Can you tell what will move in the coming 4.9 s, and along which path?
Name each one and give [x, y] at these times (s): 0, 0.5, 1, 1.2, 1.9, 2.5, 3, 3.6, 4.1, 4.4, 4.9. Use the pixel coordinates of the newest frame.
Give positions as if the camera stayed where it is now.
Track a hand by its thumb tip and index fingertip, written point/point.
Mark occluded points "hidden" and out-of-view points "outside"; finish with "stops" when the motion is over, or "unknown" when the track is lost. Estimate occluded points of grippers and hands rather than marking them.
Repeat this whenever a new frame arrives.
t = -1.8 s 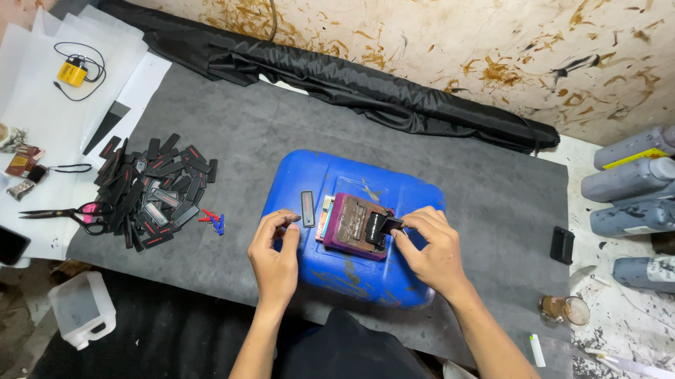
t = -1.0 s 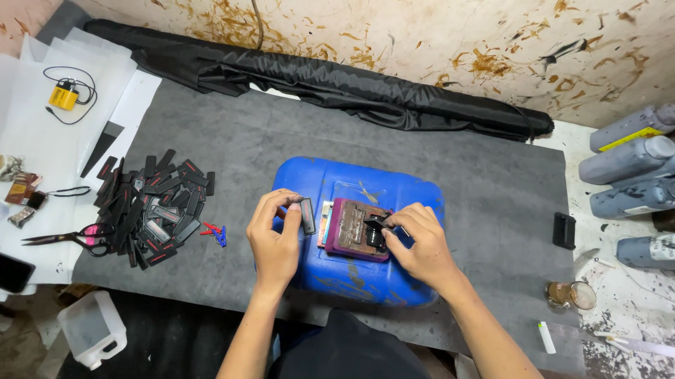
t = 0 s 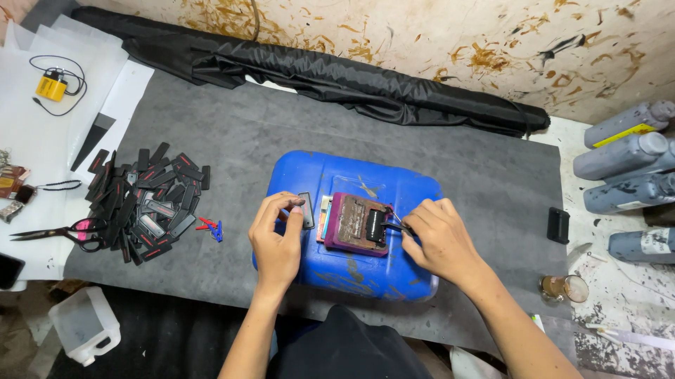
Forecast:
black rectangular label with red lettering: [395, 225] [398, 226] [417, 236] [417, 251] [403, 265] [414, 229] [388, 218] [396, 222] [395, 220] [395, 219] [385, 219]
left hand: [296, 206]/[304, 204] [295, 209]/[302, 206] [296, 212]/[304, 210] [329, 220]/[336, 213] [390, 278]/[385, 266] [358, 236]/[358, 220] [315, 232]/[314, 223] stops
right hand: [399, 226]/[407, 226] [399, 227]/[410, 227] [422, 242]/[425, 242] [420, 254]/[420, 261] [409, 274]/[408, 266] [404, 231]/[406, 235] [379, 219]/[384, 221] [387, 223]/[394, 226] [387, 221]/[394, 223] [384, 221]/[392, 220] [379, 220]/[387, 219]

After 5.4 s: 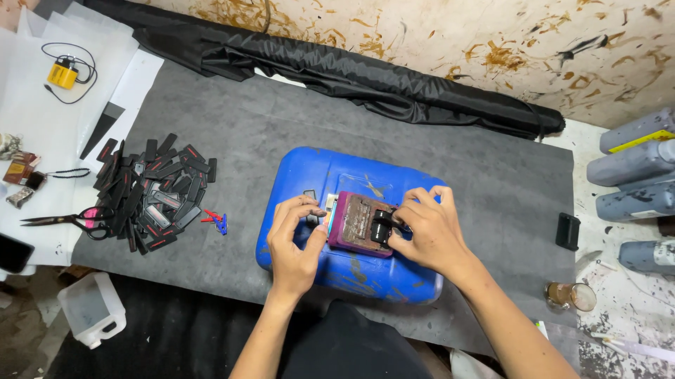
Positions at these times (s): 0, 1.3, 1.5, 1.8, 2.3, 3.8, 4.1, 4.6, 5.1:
black rectangular label with red lettering: [392, 223] [406, 227] [407, 228] [430, 241] [429, 266] [425, 288] [421, 285] [415, 286] [426, 289]
left hand: [324, 223]/[324, 217] [323, 227]/[322, 220] [321, 229]/[321, 222] [330, 233]/[330, 225] [423, 284]/[425, 248] [410, 298]/[411, 284] [418, 299]/[416, 287] [408, 296]/[408, 279] [400, 293]/[401, 281]
right hand: [390, 222]/[398, 223] [406, 233]/[418, 228] [406, 233]/[420, 229] [425, 251]/[437, 253] [422, 284]/[423, 272] [427, 298]/[435, 289] [422, 298]/[429, 288] [413, 294]/[422, 288] [419, 295]/[426, 287]

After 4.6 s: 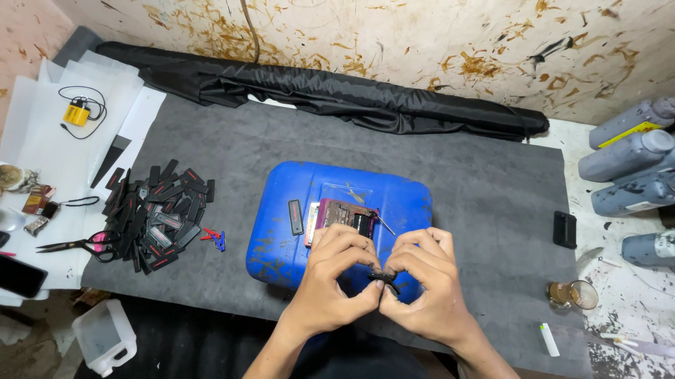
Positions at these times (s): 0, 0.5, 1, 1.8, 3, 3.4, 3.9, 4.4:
black rectangular label with red lettering: [384, 279] [395, 282] [391, 275] [389, 273] [329, 252] [330, 247] [341, 246] [340, 247]
thin metal awl-like tool: [385, 225] [385, 225] [385, 225] [385, 225] [381, 238] [388, 246] [370, 254] [368, 259]
left hand: [378, 288]/[376, 272] [372, 287]/[371, 276] [371, 282]/[370, 270] [368, 280]/[367, 268] [315, 267]/[310, 256] [323, 260]/[317, 250] [332, 259]/[324, 251] [332, 261]/[326, 252]
right hand: [384, 287]/[389, 280] [391, 288]/[393, 279] [390, 286]/[394, 272] [394, 287]/[396, 265] [388, 245]/[385, 239] [389, 259]/[385, 249] [368, 265]/[370, 252] [369, 269]/[368, 259]

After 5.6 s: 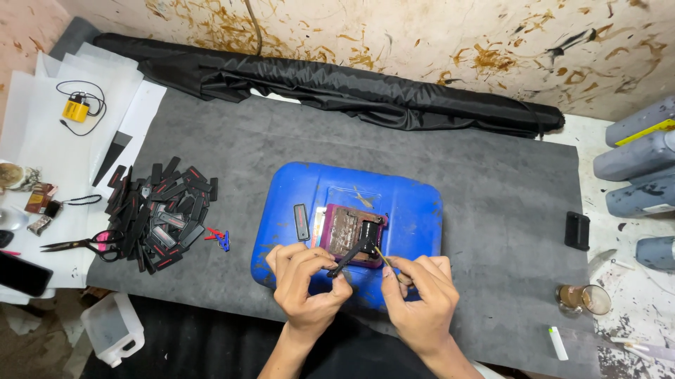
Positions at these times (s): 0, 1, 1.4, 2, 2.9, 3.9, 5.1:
black rectangular label with red lettering: [349, 257] [347, 257] [346, 257] [346, 258] [320, 248] [311, 243] [381, 276]
thin metal awl-like tool: [387, 263] [369, 283] [367, 281] [384, 269] [414, 234] [392, 231] [392, 232]
left hand: [341, 272]/[334, 265] [339, 272]/[332, 265] [339, 272]/[331, 263] [338, 272]/[332, 265] [305, 259]/[313, 246] [294, 253]/[304, 245] [364, 286]/[363, 277]
right hand: [386, 271]/[385, 264] [368, 288]/[365, 278] [370, 286]/[366, 277] [381, 276]/[379, 266] [413, 245]/[416, 238] [393, 238]/[395, 231] [385, 286]/[391, 278]

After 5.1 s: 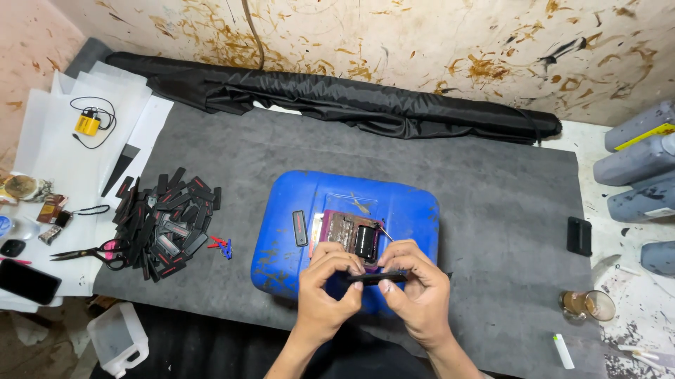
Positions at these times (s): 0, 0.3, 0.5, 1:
left hand: [360, 288]/[359, 278] [376, 300]/[374, 287] [373, 299]/[371, 287] [362, 291]/[358, 282]
right hand: [380, 287]/[386, 279] [378, 296]/[380, 283] [380, 295]/[383, 282] [372, 298]/[377, 288]

